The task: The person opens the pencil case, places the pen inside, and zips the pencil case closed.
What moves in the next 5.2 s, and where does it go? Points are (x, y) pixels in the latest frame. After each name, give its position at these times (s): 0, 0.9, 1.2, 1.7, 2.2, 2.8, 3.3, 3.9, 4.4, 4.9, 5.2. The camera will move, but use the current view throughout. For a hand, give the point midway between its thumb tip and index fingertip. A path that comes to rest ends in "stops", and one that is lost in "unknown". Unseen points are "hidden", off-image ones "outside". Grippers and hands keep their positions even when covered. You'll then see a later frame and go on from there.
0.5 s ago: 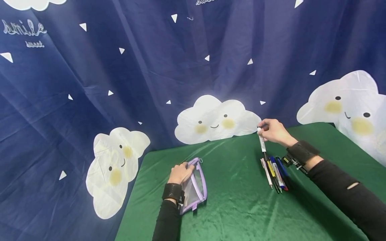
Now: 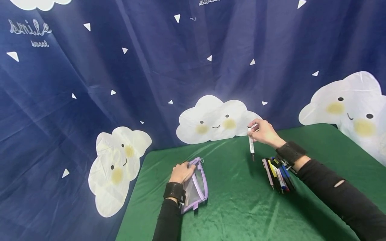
white marker with black cap: (252, 145) (223, 149) (217, 152) (209, 161) (200, 172) (195, 178) hidden hidden hidden hidden hidden
right hand: (249, 131) (225, 135) (220, 139) (212, 148) (203, 161) (196, 173) (195, 179) (193, 186) (193, 192) stops

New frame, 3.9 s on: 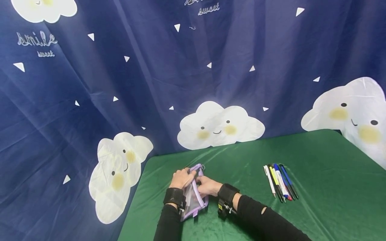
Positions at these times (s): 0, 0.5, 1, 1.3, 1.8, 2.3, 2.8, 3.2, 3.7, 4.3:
right hand: (193, 192) (193, 198) (193, 200) (193, 201) (194, 202) (196, 198) (196, 189) (201, 178) (206, 156) (231, 136)

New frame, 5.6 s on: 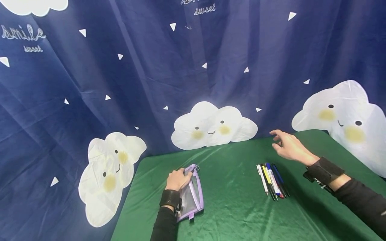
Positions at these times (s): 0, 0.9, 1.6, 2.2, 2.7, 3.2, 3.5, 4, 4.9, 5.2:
blue ballpoint pen: (279, 177) (279, 177) (279, 179) (279, 179) (281, 173) (284, 164) (285, 162) (278, 154) (264, 149) (262, 148)
right hand: (272, 140) (277, 157) (275, 167) (275, 167) (277, 163) (281, 155) (280, 151) (275, 141) (259, 135) (257, 135)

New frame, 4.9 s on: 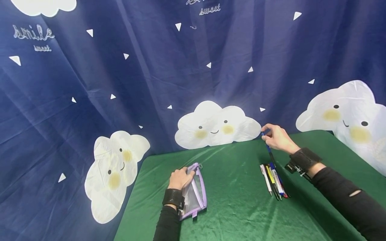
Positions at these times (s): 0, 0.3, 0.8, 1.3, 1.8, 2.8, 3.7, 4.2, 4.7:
blue ballpoint pen: (268, 149) (266, 148) (255, 146) (243, 145) (234, 146) (214, 149) (204, 162) (198, 173) (194, 179)
right hand: (263, 135) (261, 135) (251, 133) (241, 131) (233, 133) (215, 138) (206, 150) (201, 161) (195, 171)

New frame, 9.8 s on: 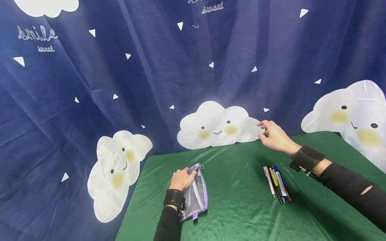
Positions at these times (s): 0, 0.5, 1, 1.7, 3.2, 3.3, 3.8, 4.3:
white marker with blue cap: (280, 181) (280, 181) (280, 181) (280, 182) (277, 161) (276, 159) (269, 150) (261, 141)
right hand: (259, 131) (268, 138) (273, 156) (276, 170) (274, 147) (272, 145) (267, 134) (259, 125)

